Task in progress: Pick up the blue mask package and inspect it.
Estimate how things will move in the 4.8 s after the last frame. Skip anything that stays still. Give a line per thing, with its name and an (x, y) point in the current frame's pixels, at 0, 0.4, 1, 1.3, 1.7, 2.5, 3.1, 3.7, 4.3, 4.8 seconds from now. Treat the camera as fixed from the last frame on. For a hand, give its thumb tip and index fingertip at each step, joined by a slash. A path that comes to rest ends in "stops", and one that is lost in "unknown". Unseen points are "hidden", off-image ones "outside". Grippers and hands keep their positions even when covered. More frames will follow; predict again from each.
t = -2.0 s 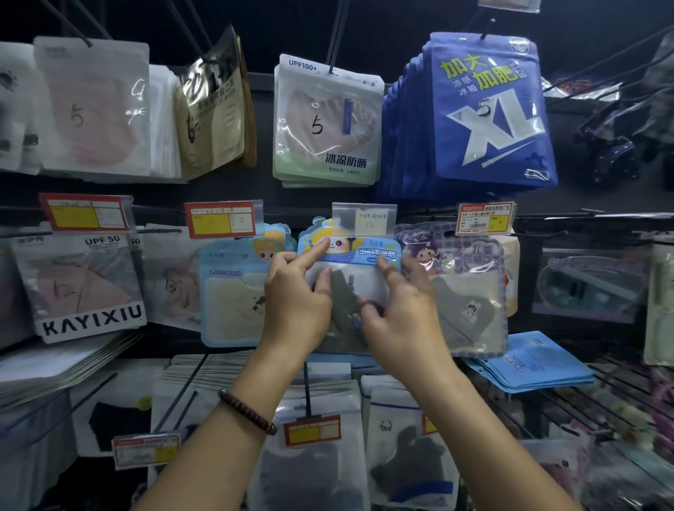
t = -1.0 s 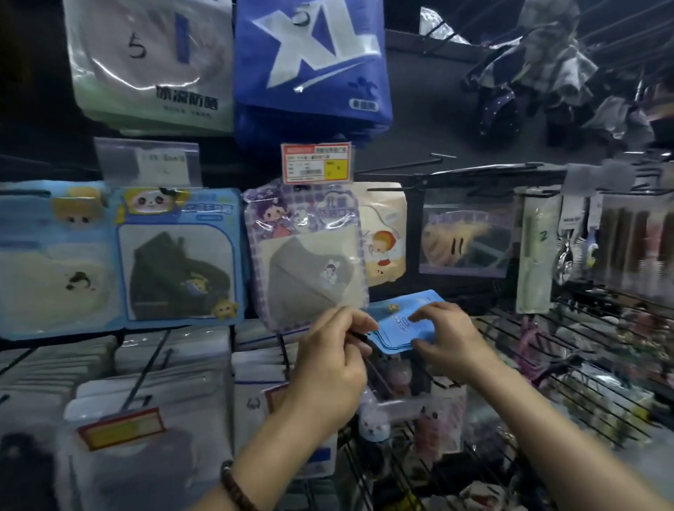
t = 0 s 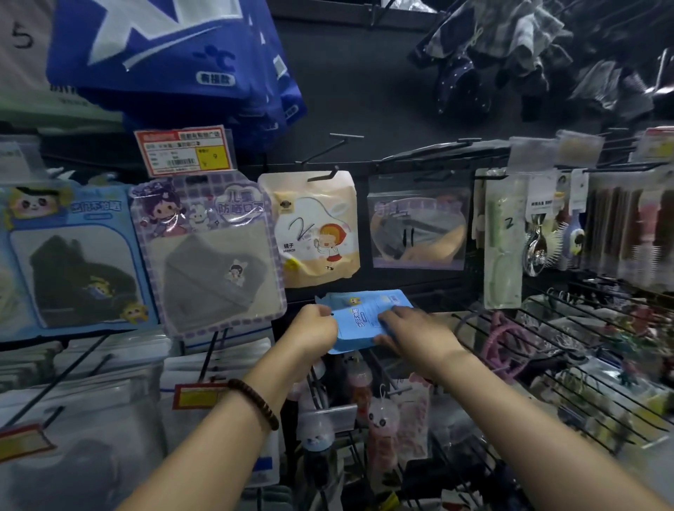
blue cartoon packages with dark masks: (363, 316) (355, 314) (381, 300) (419, 322) (254, 376) outside outside (19, 294) (42, 272) (60, 275)
left hand: (326, 332)/(338, 320) (325, 318)/(330, 304) (359, 295)/(333, 280) (366, 299)/(373, 279) (213, 322)/(216, 302) outside outside outside outside outside
right hand: (378, 335)/(389, 325) (392, 331)/(379, 314) (438, 310)/(428, 281) (485, 333)/(466, 328) (333, 376)/(304, 343) (25, 341)/(5, 349) (2, 302)/outside (69, 211)/(71, 228) (76, 185)/(80, 211) (80, 222)/(118, 186)

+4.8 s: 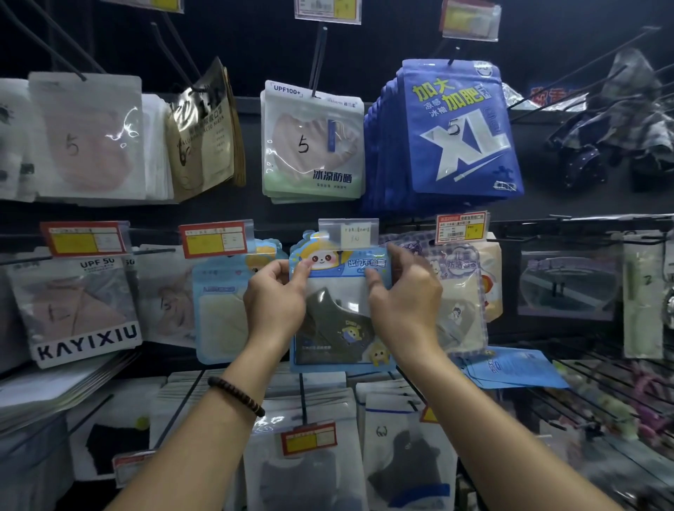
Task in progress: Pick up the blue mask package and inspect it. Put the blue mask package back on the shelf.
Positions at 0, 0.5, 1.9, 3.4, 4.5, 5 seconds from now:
blue cartoon package with gray mask: (513, 368) (513, 368) (505, 365) (492, 428) (359, 349) (340, 306)
left hand: (307, 255)/(308, 275) (310, 282)/(282, 268) (513, 382)/(524, 380) (439, 381)/(438, 370) (315, 296)/(299, 282) (299, 255)/(283, 243)
right hand: (371, 272)/(388, 247) (361, 332)/(362, 310) (531, 386)/(510, 381) (535, 392)/(537, 369) (406, 296)/(416, 284) (387, 256)/(393, 246)

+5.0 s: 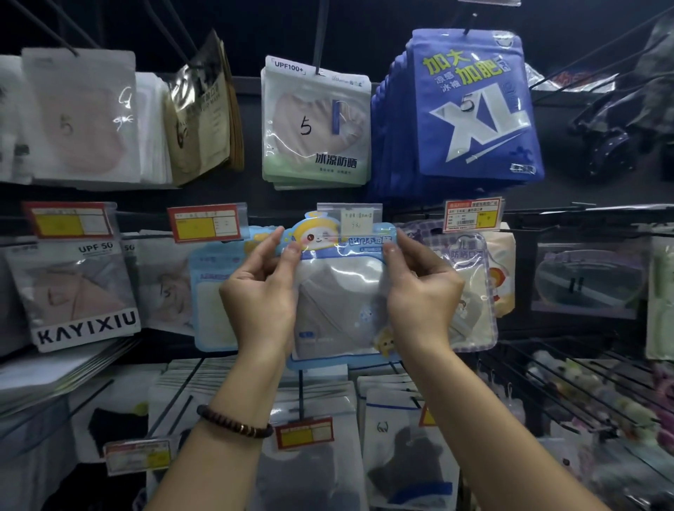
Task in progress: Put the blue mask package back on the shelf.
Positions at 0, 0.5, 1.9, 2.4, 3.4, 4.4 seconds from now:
white package with black mask: (47, 368) (47, 368) (47, 368) (47, 368) (18, 385) (2, 381)
left hand: (297, 242)/(280, 229) (299, 251)/(307, 233) (264, 319)/(271, 303) (46, 407)/(62, 396) outside/(26, 364) outside
right hand: (390, 245)/(398, 234) (385, 247)/(386, 237) (309, 330)/(328, 312) (117, 401)/(131, 377) (25, 393)/(46, 373) (16, 384)/(47, 365)

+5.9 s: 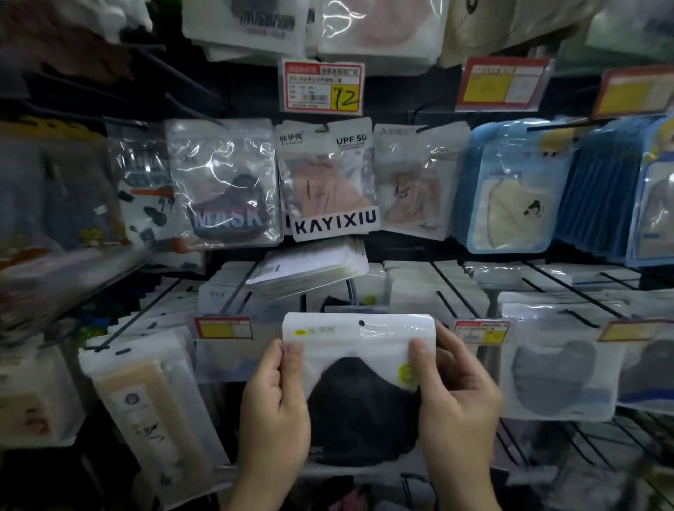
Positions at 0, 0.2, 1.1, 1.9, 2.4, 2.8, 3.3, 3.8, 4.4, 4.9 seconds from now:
white package with black mask: (359, 392) (355, 416) (353, 384) (352, 342) (351, 343) (351, 343) (351, 343) (351, 343) (351, 343) hidden
white package with black mask: (307, 263) (307, 263) (307, 263) (307, 263) (332, 265) (334, 263) (330, 260) (318, 213) (352, 258) (356, 385)
left hand: (298, 344)/(318, 354) (296, 366)/(315, 378) (303, 332)/(316, 352) (310, 336)/(310, 359) (330, 267)/(328, 248) (332, 277)/(330, 255) (314, 243)/(318, 246) (262, 205)/(270, 197) (251, 229)/(263, 203) (291, 355)/(267, 324)
right hand: (416, 347)/(423, 327) (411, 362)/(417, 344) (403, 337)/(407, 322) (407, 307)/(386, 291) (380, 258)/(360, 248) (373, 263)/(359, 251) (367, 255)/(359, 245) (367, 205)/(371, 183) (437, 219)/(460, 174) (414, 346)/(439, 321)

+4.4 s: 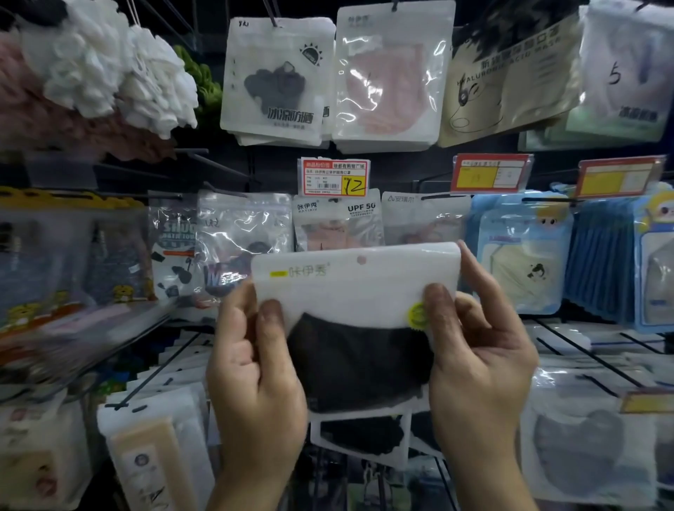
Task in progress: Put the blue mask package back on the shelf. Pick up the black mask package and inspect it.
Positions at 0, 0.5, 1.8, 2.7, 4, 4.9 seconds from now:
white package with black mask: (358, 332) (365, 456) (363, 447) (361, 413) stops
white packages with black masks: (327, 329) (327, 329) (327, 329) (327, 329) (348, 318) (301, 293)
left hand: (269, 304)/(281, 282) (301, 421)/(279, 387) (348, 422)/(324, 384) (326, 359)/(334, 360) (322, 316)/(323, 320) (259, 273)/(247, 252)
right hand: (435, 296)/(454, 255) (423, 414)/(447, 388) (402, 419)/(406, 395) (410, 349)/(384, 329) (381, 318)/(365, 302) (345, 273)/(351, 256)

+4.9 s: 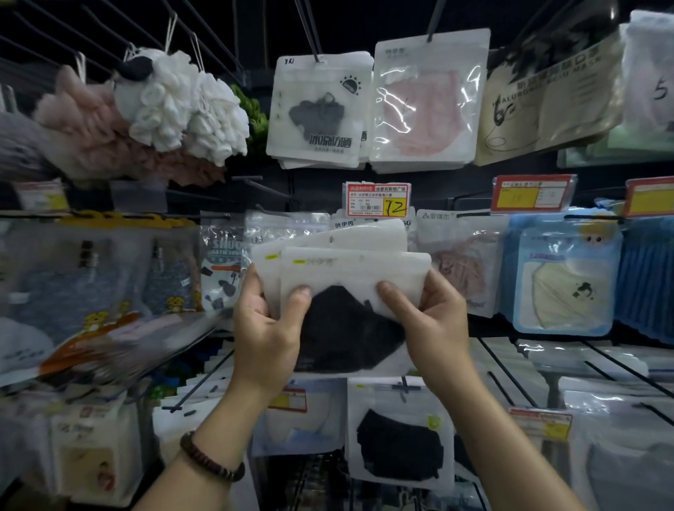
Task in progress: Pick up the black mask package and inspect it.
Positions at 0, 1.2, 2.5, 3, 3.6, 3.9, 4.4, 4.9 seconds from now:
white packages with black masks: (345, 308) (384, 462) (404, 462) (406, 468) (404, 433) stops
white mask package: hidden (368, 348) (368, 348) (368, 348) (368, 348) (368, 348) (387, 344) (386, 325)
left hand: (306, 288)/(296, 268) (326, 414)/(323, 419) (360, 422)/(356, 399) (371, 428)/(360, 399) (365, 417)/(369, 408) (370, 341)/(373, 329) (389, 363)/(395, 333) (366, 328)/(389, 320)
right hand: (386, 289)/(392, 272) (430, 427)/(454, 404) (443, 430)/(455, 410) (448, 430)/(456, 410) (460, 425)/(445, 386) (447, 349)/(418, 328) (412, 352)/(398, 337) (401, 326)/(395, 320)

